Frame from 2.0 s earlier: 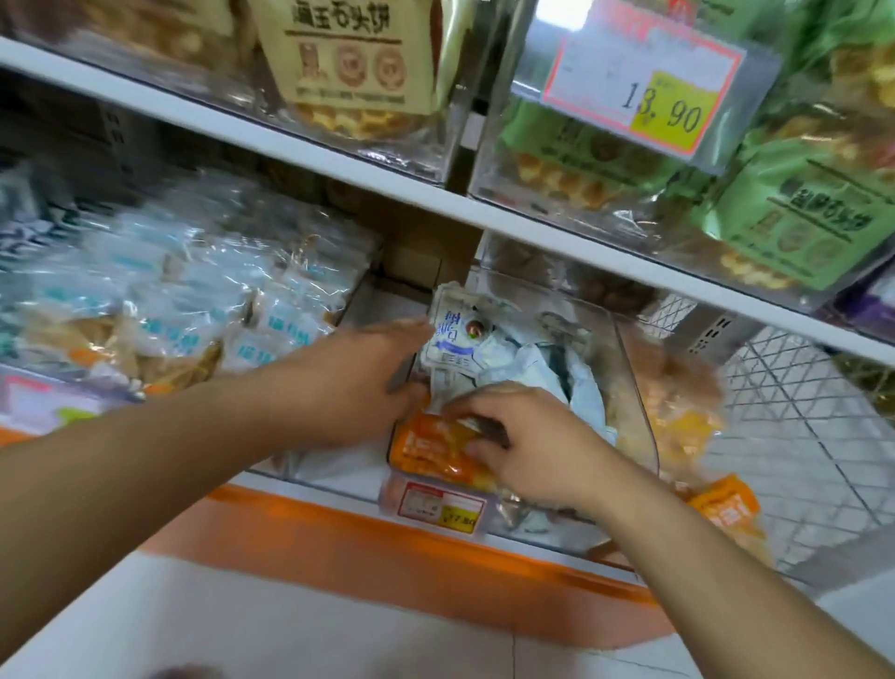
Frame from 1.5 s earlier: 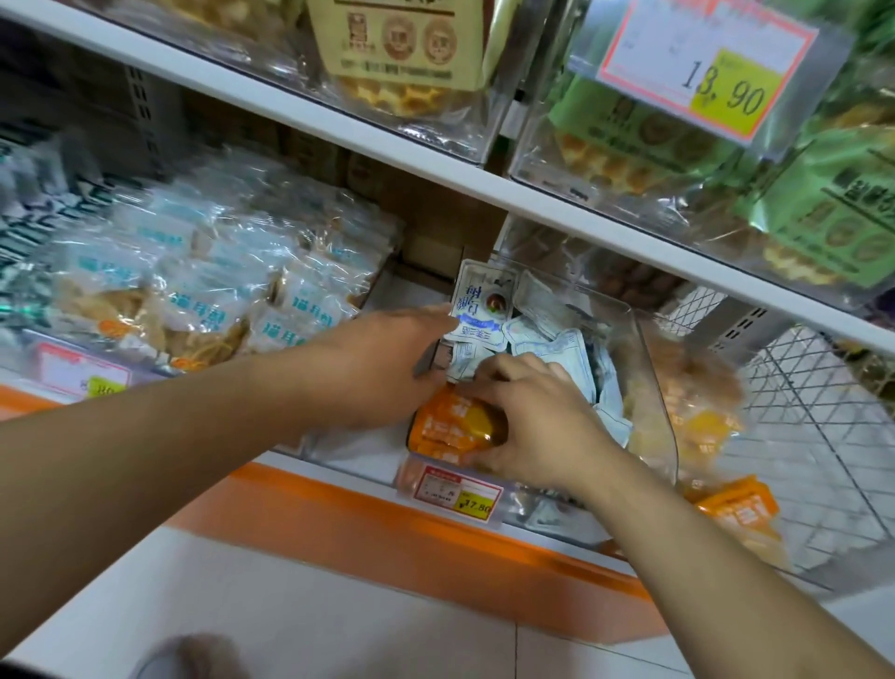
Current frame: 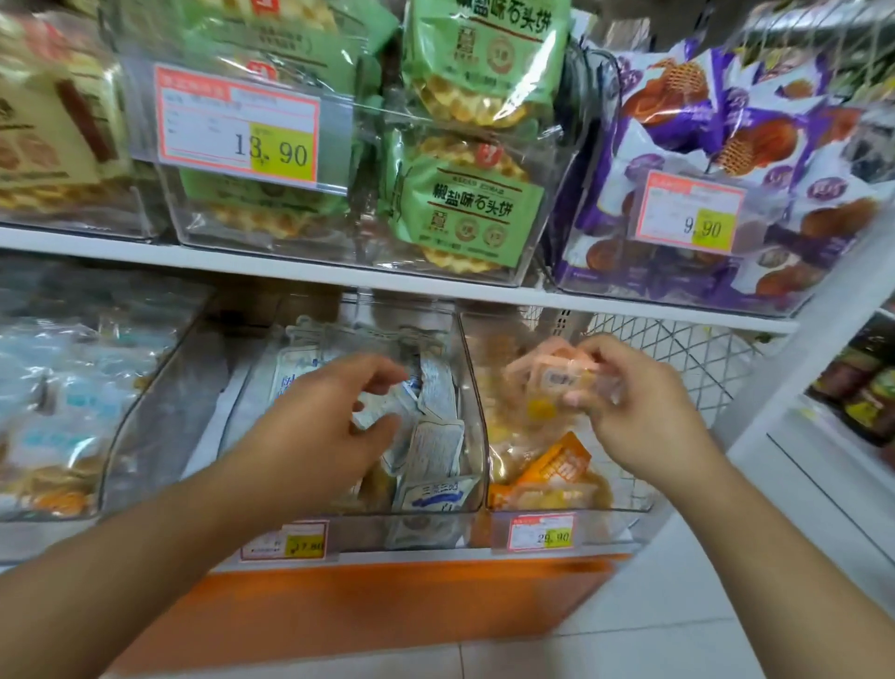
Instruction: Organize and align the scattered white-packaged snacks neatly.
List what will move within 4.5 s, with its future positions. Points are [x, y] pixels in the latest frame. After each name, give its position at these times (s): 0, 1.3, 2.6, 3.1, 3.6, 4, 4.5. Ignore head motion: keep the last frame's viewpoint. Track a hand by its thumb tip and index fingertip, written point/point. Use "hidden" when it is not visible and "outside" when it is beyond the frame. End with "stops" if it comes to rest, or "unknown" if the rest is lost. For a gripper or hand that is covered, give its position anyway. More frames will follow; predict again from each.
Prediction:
small peach-colored snack packet: [562, 378] [494, 412] stops
orange dried mango packet: hidden [301, 460] [521, 442] [521, 442] [521, 442] hidden hidden
white and blue snack packet: hidden hidden [309, 476] [292, 478] [332, 402] [404, 358] hidden
orange dried mango packet: hidden hidden hidden hidden [308, 451] [342, 403] [339, 416]
left hand: [403, 416]/[413, 370] [251, 410]/[268, 367] [271, 421]/[292, 358] [251, 424]/[268, 360] stops
right hand: [572, 400]/[568, 378] [309, 426]/[310, 438] [500, 397]/[477, 379] [303, 502]/[276, 445] [350, 415]/[335, 381] [397, 364]/[409, 325] [358, 417]/[344, 375]

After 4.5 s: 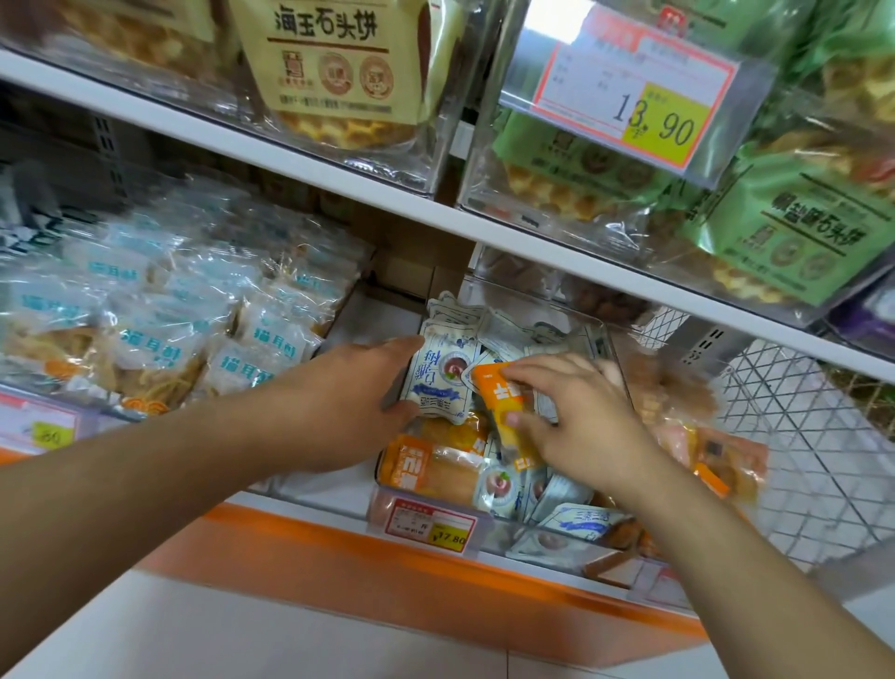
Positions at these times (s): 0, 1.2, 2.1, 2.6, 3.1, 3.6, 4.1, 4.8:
orange dried mango packet: [506, 413] [715, 430] [721, 476] [721, 476] [721, 476] hidden hidden hidden
orange dried mango packet: [431, 470] [431, 470] [431, 470] [420, 462] [525, 389] [739, 461] [722, 488] [722, 488]
left hand: [424, 397]/[441, 334] [599, 425]/[592, 393] [426, 380]/[442, 315] [419, 381]/[437, 332] [454, 374]/[444, 326] [548, 442]/[560, 391] [468, 402]/[487, 348] [417, 415]/[443, 330]
right hand: [509, 414]/[499, 366] [696, 431]/[719, 410] [530, 437]/[508, 416] [448, 483]/[434, 448] [549, 405]/[556, 402] [771, 473]/[764, 461] [600, 444]/[581, 414] [431, 471]/[417, 413]

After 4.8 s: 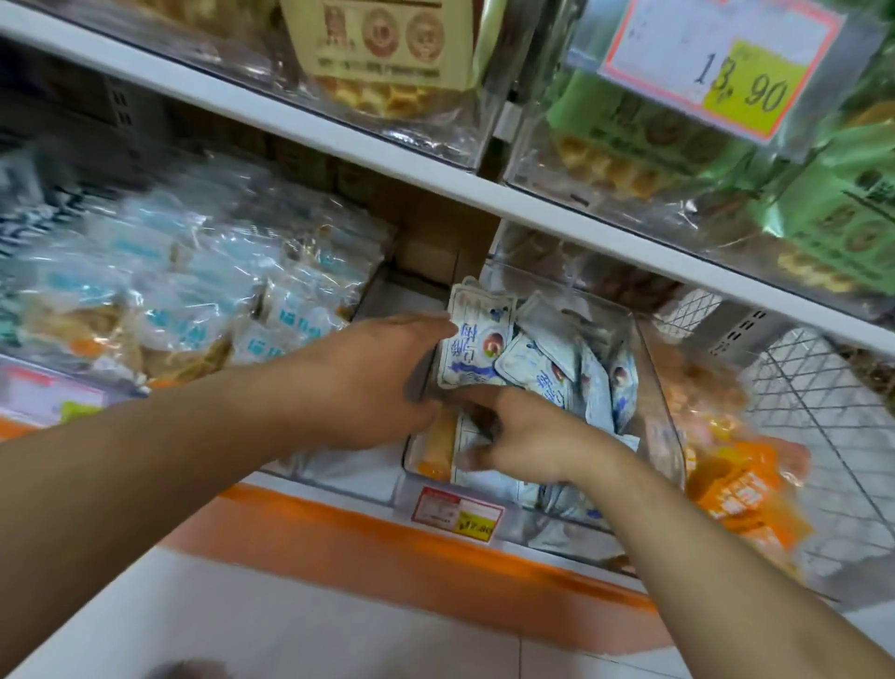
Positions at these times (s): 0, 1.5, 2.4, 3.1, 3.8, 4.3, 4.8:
orange dried mango packet: [436, 445] [789, 424] [737, 454] [737, 454] hidden hidden hidden
white and blue snack packet: [489, 472] [489, 472] [489, 472] [479, 469] [509, 337] [536, 332] [536, 332]
left hand: [444, 402]/[471, 315] [639, 448]/[656, 432] [493, 388]/[512, 321] [443, 382]/[466, 302] [453, 369]/[478, 308] [449, 369]/[467, 303] [439, 370]/[464, 311]
right hand: [454, 459]/[439, 400] [881, 450]/[892, 431] [575, 432]/[547, 401] [485, 469]/[471, 411] [525, 334]/[542, 323] [478, 459]/[459, 448] [479, 489]/[444, 423]

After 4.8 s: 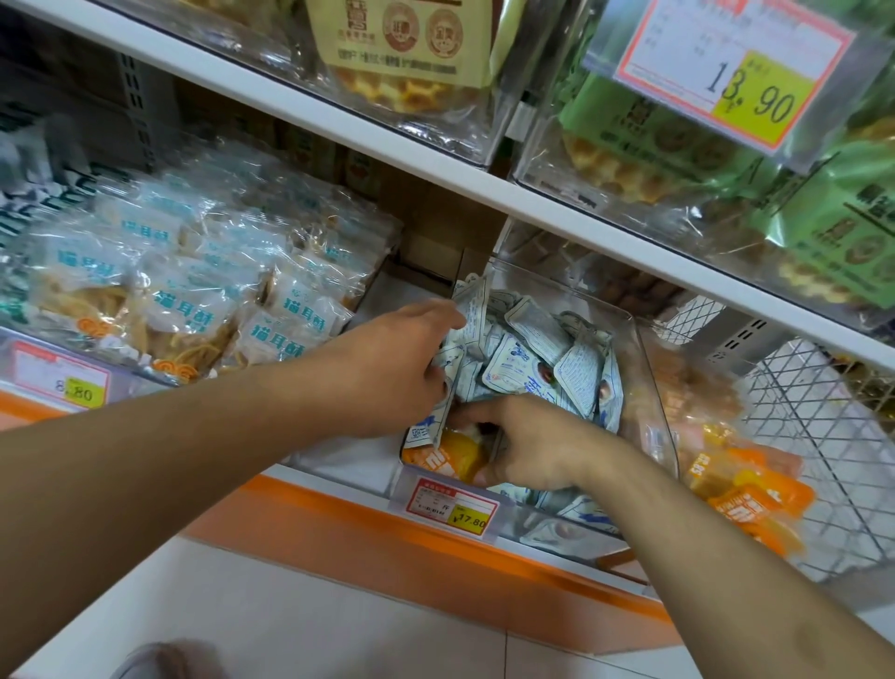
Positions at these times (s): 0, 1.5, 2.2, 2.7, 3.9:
orange dried mango packet: [447, 455] [746, 506] hidden hidden hidden
left hand: [441, 365]/[468, 308] [578, 434]/[598, 410] [555, 417]/[579, 412] [610, 463]/[629, 402] [585, 425]/[571, 407]
right hand: [475, 484]/[443, 417] [787, 479]/[773, 436] [680, 467]/[671, 416] [672, 472]/[670, 419] [664, 466]/[658, 416]

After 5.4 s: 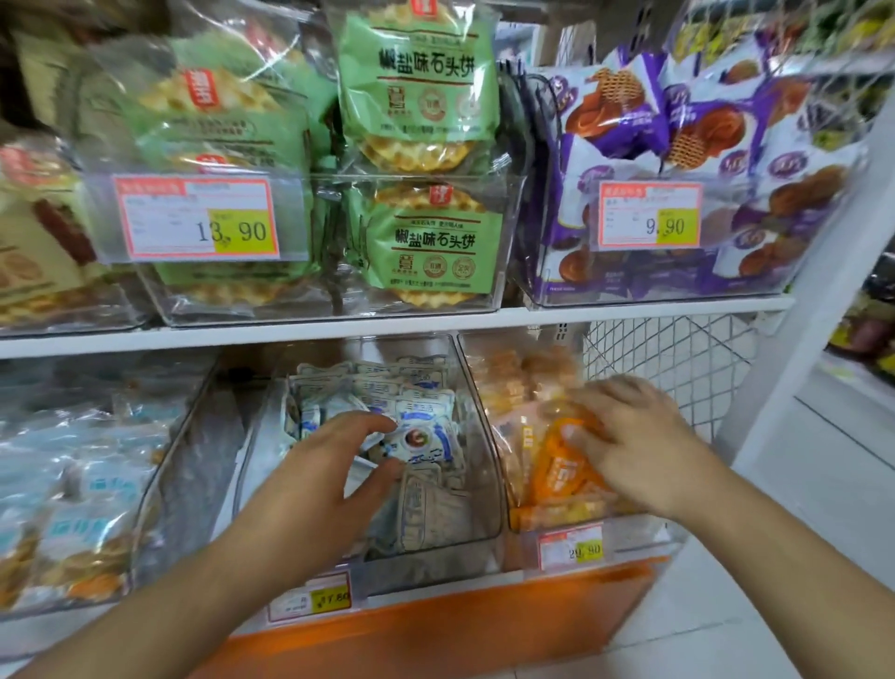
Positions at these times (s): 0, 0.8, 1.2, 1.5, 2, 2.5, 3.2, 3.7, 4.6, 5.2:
orange dried mango packet: [564, 459] [574, 427] [574, 427] [574, 427] [574, 427] hidden hidden hidden hidden hidden
small clear orange snack packet: hidden hidden hidden hidden [380, 422] [533, 395] hidden hidden hidden hidden
white and blue snack packet: hidden hidden hidden hidden hidden hidden [414, 509] [366, 411] hidden hidden
left hand: [402, 462]/[404, 420] [352, 445]/[330, 464] [373, 422]/[376, 418] [359, 417]/[365, 428] [356, 402]/[374, 401] [414, 439]/[421, 399] [407, 523]/[413, 465] [356, 432]/[357, 394] [489, 489]/[516, 439] [483, 499]/[515, 440]
right hand: [567, 423]/[564, 390] [463, 460]/[451, 391] [463, 459]/[447, 396] [467, 463]/[446, 403] [406, 460]/[411, 378] [560, 388]/[533, 361] [467, 489]/[462, 404] [468, 489]/[464, 403] [560, 507]/[559, 441] [568, 435]/[572, 428]

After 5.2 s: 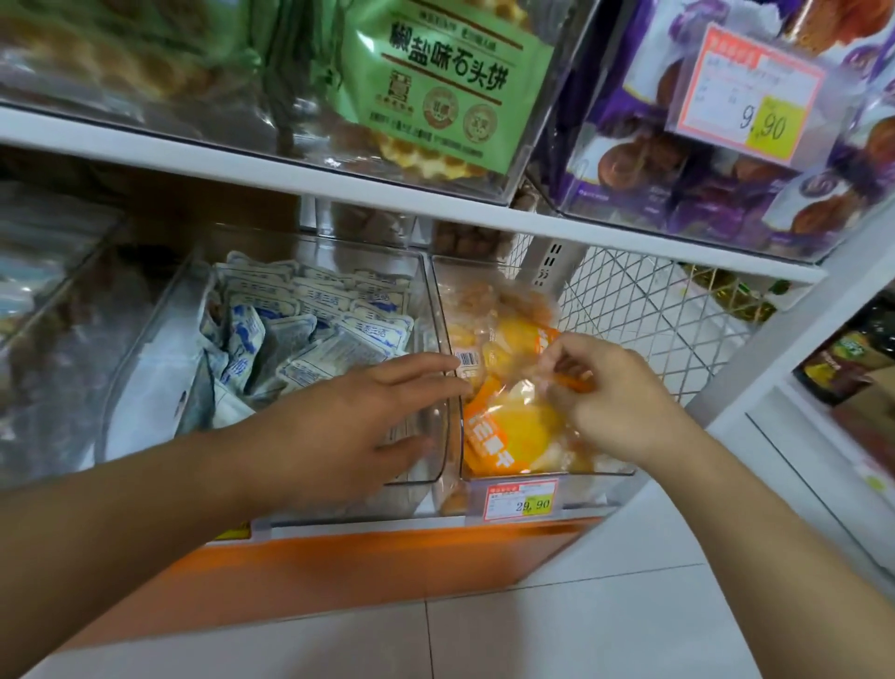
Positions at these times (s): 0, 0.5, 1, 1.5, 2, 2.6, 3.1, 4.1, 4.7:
left hand: [436, 440]/[486, 379] [434, 443]/[489, 382] [428, 433]/[483, 375] [421, 426]/[475, 374] [425, 437]/[483, 378] [518, 407]/[525, 350] [585, 440]/[557, 410] [531, 356]/[537, 321] [181, 382]/[202, 309]
right hand: [538, 384]/[546, 378] [457, 409]/[457, 324] [510, 429]/[524, 413] [554, 431]/[541, 408] [491, 414]/[511, 352] [636, 406]/[620, 359] [645, 439]/[615, 409] [637, 386]/[630, 363] [287, 396]/[307, 313]

